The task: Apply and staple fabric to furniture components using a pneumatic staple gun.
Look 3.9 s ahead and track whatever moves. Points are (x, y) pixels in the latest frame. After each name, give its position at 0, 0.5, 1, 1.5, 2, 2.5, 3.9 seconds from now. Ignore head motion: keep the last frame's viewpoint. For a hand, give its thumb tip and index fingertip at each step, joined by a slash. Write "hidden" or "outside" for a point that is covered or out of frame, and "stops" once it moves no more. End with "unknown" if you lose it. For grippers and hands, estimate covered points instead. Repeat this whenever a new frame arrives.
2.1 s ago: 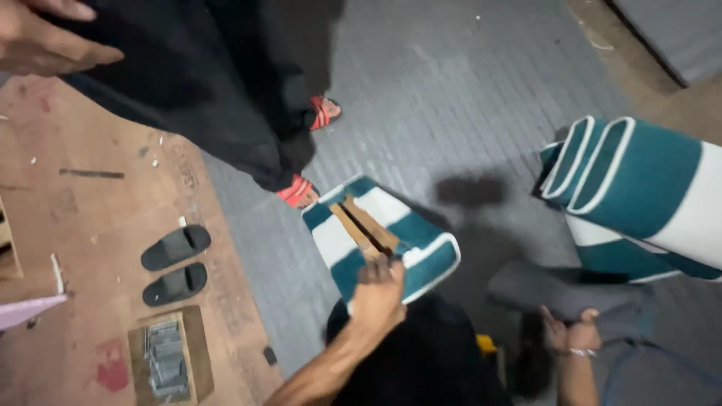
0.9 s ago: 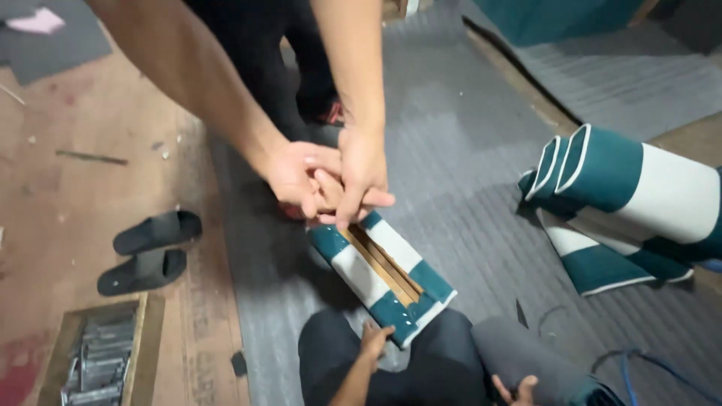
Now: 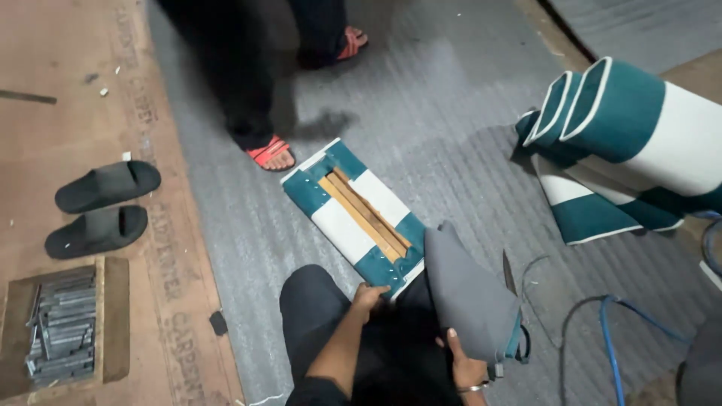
teal and white upholstered wooden frame: (359, 219) (368, 236) (341, 231) (348, 191) stops
bundle of teal fabric with gray backing: (474, 299) (487, 324) (473, 318) (452, 308) (410, 290) (406, 314) (406, 315)
left hand: (389, 288)/(379, 285) (373, 266)/(372, 266) (355, 268)/(364, 264) (412, 274)/(410, 257) (391, 288)/(395, 274) (358, 298)/(369, 286) (385, 320)/(382, 302)
right hand: (452, 333)/(456, 330) (482, 380)/(481, 374) unknown

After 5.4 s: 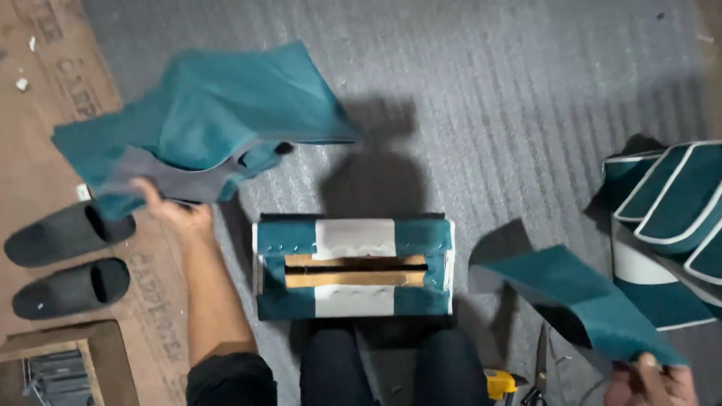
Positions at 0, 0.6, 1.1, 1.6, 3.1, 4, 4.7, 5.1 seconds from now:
teal and white upholstered wooden frame: (354, 268) (371, 226) (437, 342) stops
bundle of teal fabric with gray backing: (209, 130) (210, 88) stops
single teal fabric piece with gray backing: (575, 302) (541, 179) outside outside outside stops
large black-handled scissors: (540, 370) (540, 370) (540, 370) (540, 370) (565, 354) (513, 397) (530, 391) (524, 397)
left hand: (134, 180)/(151, 152) (275, 266)/(274, 266) (352, 303)/(313, 274) (350, 384)/(328, 367) (500, 270)/(495, 265) (470, 240)/(466, 236) (495, 252)/(491, 249) (494, 247)/(491, 246)
right hand: (648, 351)/(650, 344) (495, 223)/(496, 231) outside outside (535, 376)/(548, 373) outside outside/(507, 397) (527, 400)/(503, 404)

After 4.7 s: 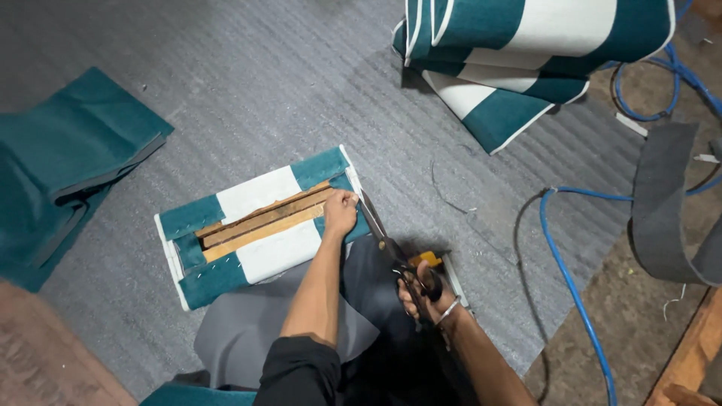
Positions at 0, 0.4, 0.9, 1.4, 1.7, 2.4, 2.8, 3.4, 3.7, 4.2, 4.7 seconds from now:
teal and white upholstered wooden frame: (262, 227) (262, 227) (262, 227) (262, 227) (262, 227) (228, 225) (255, 233) stops
single teal fabric piece with gray backing: (259, 336) (259, 336) (259, 336) (259, 336) (259, 336) (259, 336) (250, 393) (221, 282) (212, 234) (289, 246) (314, 271)
large black-handled scissors: (395, 257) (401, 268) (389, 258) (493, 255) (492, 256) (505, 266) stops
left hand: (355, 197)/(353, 198) (352, 194)/(352, 195) (349, 194)/(349, 195) (81, 388)/(63, 403) (133, 380)/(108, 392) (213, 327)/(182, 307) outside (37, 337)/(22, 331) (82, 365)/(93, 349) (212, 317)/(200, 314) (253, 352)/(250, 357)
right hand: (429, 264)/(404, 284) (412, 274)/(407, 294) (414, 261)/(399, 284) (486, 287)/(512, 290) (470, 260)/(486, 242) (303, 221)/(304, 189) (362, 358)/(351, 356) (347, 112)/(333, 101) (415, 140)/(404, 141) (387, 203)/(398, 181) (409, 220)/(421, 217)

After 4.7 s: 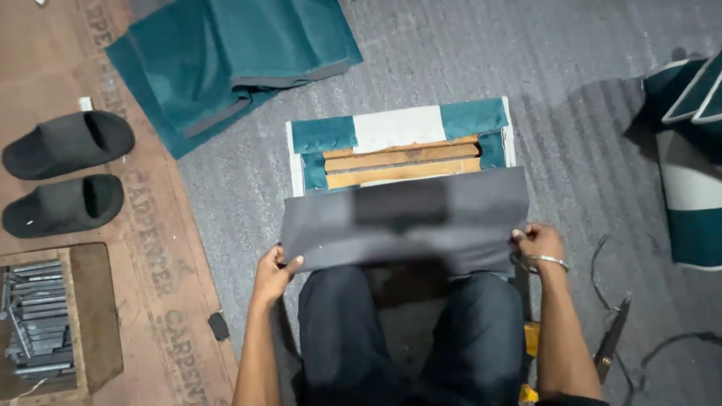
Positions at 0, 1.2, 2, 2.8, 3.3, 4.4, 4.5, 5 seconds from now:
single teal fabric piece with gray backing: (406, 223) (402, 232) (406, 248) (410, 250) (429, 247) (482, 233) stops
yellow pneumatic staple gun: (531, 359) (531, 359) (531, 359) (531, 359) (531, 359) (531, 359) (531, 359) (555, 371)
left hand: (301, 257)/(294, 259) (284, 220)/(293, 217) (293, 255)/(296, 251) (302, 240)/(296, 238) (309, 252)/(307, 252) (507, 185)/(518, 177) stops
right hand: (514, 229)/(526, 233) (530, 210)/(523, 204) (522, 230)/(522, 226) (529, 211)/(532, 208) (527, 198)/(528, 194) (541, 188)/(549, 177) (561, 251)/(562, 246) (537, 397)/(568, 393)

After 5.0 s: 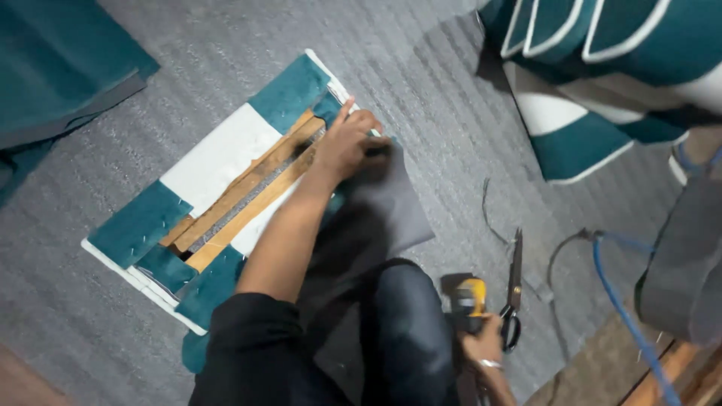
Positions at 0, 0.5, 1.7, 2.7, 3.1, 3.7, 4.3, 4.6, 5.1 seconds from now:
teal and white upholstered wooden frame: (235, 192) (235, 192) (235, 192) (224, 200) (174, 153) (206, 211) stops
single teal fabric piece with gray backing: (367, 223) (363, 224) (361, 220) (351, 216) (327, 124) (352, 162) (342, 181) (332, 180) (322, 178)
yellow pneumatic staple gun: (472, 307) (428, 169) (417, 158) (474, 295) (474, 295) (474, 295) (474, 295) (481, 270) (445, 271)
left hand: (382, 156)/(390, 145) (380, 157)/(387, 139) (377, 156)/(386, 136) (178, 267)/(167, 258) (279, 233)/(280, 228) (319, 263)/(324, 265) (320, 262)/(316, 263) (320, 261)/(320, 266) (310, 264)/(312, 267)
right hand: (464, 330)/(487, 316) (438, 198)/(435, 179) (428, 187)/(421, 168) (298, 231)/(325, 176) (284, 218)/(310, 170) (344, 271)/(354, 272) (455, 283)/(461, 274) (466, 298)/(490, 275) (451, 293)/(438, 264)

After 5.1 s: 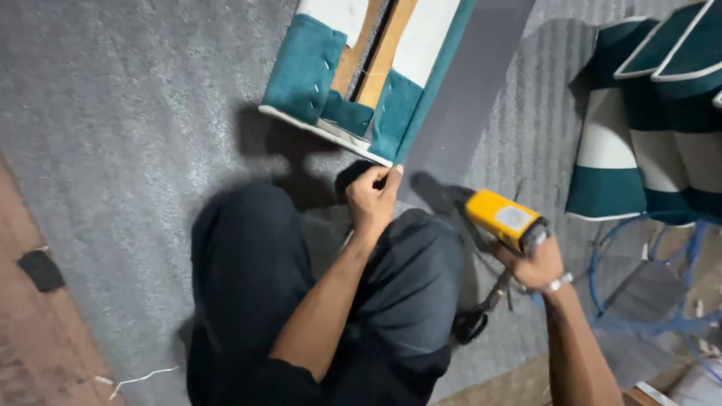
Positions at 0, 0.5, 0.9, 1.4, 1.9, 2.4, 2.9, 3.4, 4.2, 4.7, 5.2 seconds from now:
teal and white upholstered wooden frame: (370, 62) (370, 62) (370, 62) (387, 39) (375, 43) (366, 62) stops
single teal fabric piece with gray backing: (465, 90) (470, 77) (471, 75) (488, 93) (465, 109) (452, 116) (466, 128) (478, 120) (478, 124) (471, 121) (445, 141)
yellow pneumatic staple gun: (505, 223) (455, 179) (451, 175) (531, 193) (549, 222) (549, 222) (549, 222) (549, 222) (549, 222) (537, 213) (493, 103)
left hand: (398, 164)/(390, 169) (398, 167)/(390, 166) (395, 167)/(388, 163) (393, 149)/(376, 155) (393, 121)/(352, 92) (418, 100)/(423, 72) (420, 105)/(421, 81) (426, 112)/(416, 112) (419, 119)/(436, 98) (421, 119)/(447, 88) (413, 120)/(433, 90)
right hand: (497, 244)/(496, 217) (462, 205)/(456, 187) (464, 200)/(466, 191) (514, 216)/(529, 204) (472, 171)/(495, 148) (477, 151)/(487, 159) (502, 181)/(503, 187) (498, 177)/(501, 180) (522, 201)/(531, 194) (527, 241)/(546, 222) (505, 155)/(488, 126)

